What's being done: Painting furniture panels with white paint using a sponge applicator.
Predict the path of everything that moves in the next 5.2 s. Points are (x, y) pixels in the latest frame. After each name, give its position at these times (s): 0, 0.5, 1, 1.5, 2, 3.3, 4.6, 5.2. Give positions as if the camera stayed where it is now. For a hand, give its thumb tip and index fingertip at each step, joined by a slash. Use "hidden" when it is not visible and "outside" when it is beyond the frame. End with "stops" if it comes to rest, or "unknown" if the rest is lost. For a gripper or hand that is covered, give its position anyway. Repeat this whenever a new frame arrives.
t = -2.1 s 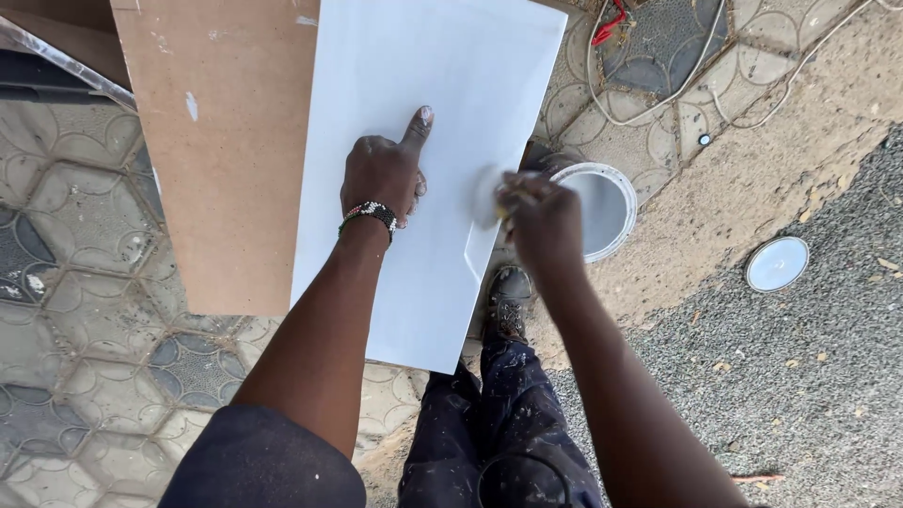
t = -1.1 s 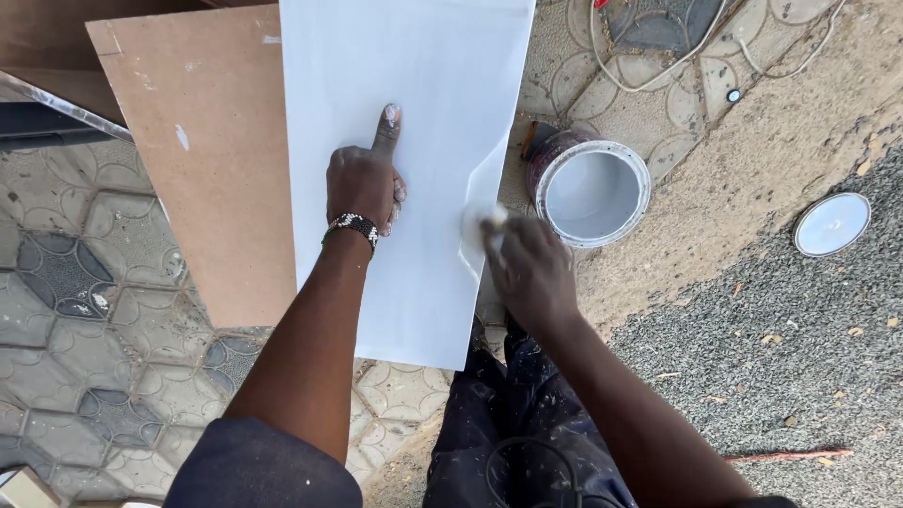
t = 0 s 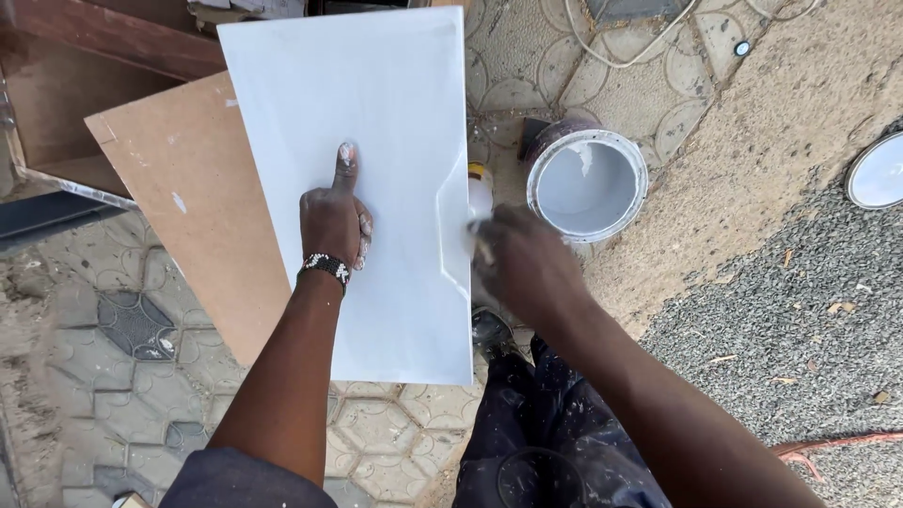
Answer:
yellow sponge applicator with white paint-soaked pad: (480, 243) (458, 273) (440, 227) (463, 280) (488, 80) (510, 315) (443, 273) (585, 197)
left hand: (347, 136)/(354, 221) (345, 131)/(353, 216) (346, 135)/(356, 219) (347, 134)/(356, 219) (347, 133)/(361, 219) (347, 136)/(370, 215) (335, 134)/(365, 218) (508, 263)/(525, 288)
right hand: (478, 248)/(476, 223) (469, 270)/(460, 253) (447, 222)/(454, 211) (468, 291)/(473, 272) (485, 86)/(496, 69) (497, 312)/(506, 296) (441, 279)/(451, 271) (575, 202)/(586, 178)

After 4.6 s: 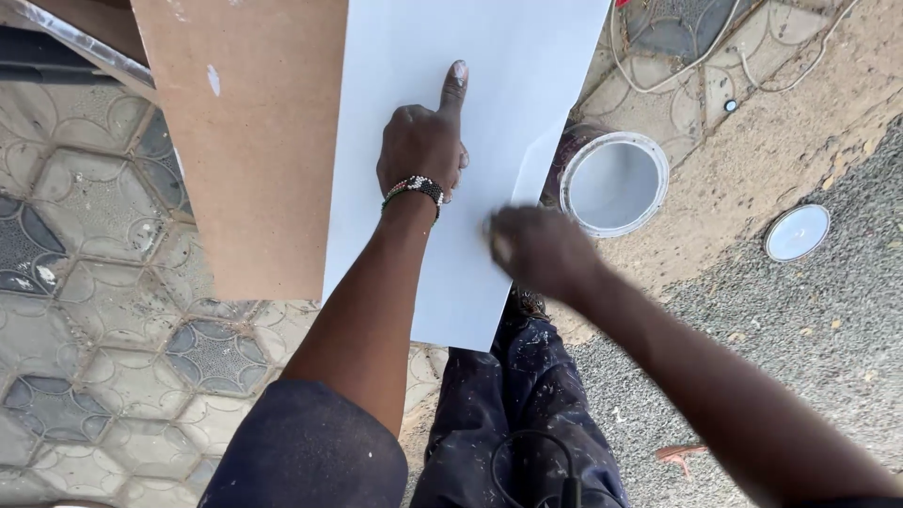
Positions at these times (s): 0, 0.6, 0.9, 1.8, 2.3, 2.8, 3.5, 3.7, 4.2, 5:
yellow sponge applicator with white paint-soaked pad: (494, 237) (612, 198) (600, 169) (604, 210) (609, 204) (620, 216) (631, 202) (629, 194) (574, 201) (579, 134)
left hand: (458, 57)/(453, 158) (580, 235)/(579, 264) (588, 263)/(593, 260) (560, 242)/(569, 226) (552, 242)/(555, 230) (561, 236)/(563, 222) (490, 277)/(514, 280) (468, 202)/(453, 210) (479, 167)/(440, 146) (469, 175)/(421, 143)
right hand: (494, 242)/(500, 238) (605, 200)/(615, 181) (598, 180)/(604, 168) (614, 189)/(600, 189) (617, 183)/(602, 190) (623, 196)/(609, 203) (653, 196)/(632, 186) (656, 173)/(630, 170) (586, 194)/(582, 177) (567, 137)/(583, 118)

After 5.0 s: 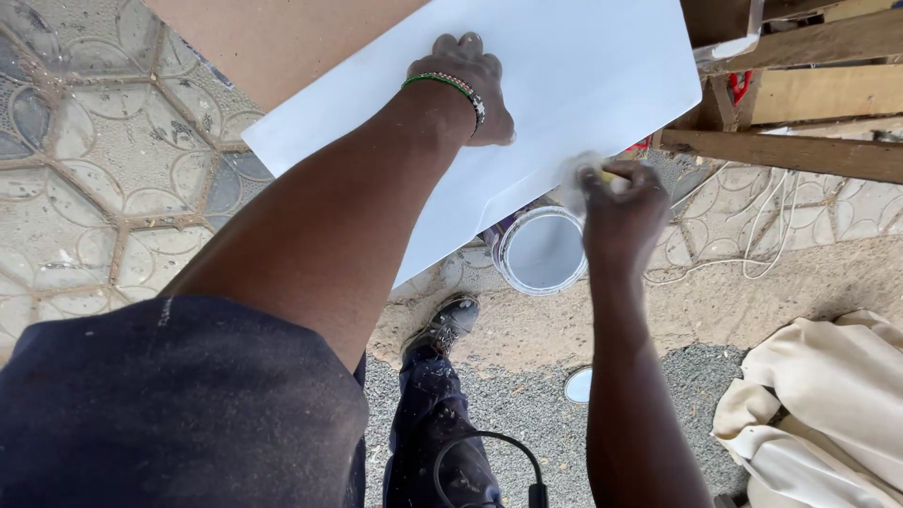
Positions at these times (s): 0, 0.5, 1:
yellow sponge applicator with white paint-soaked pad: (588, 178) (504, 214) (584, 176)
right hand: (581, 172)/(599, 169) (502, 224)/(510, 215) (578, 183)/(586, 178)

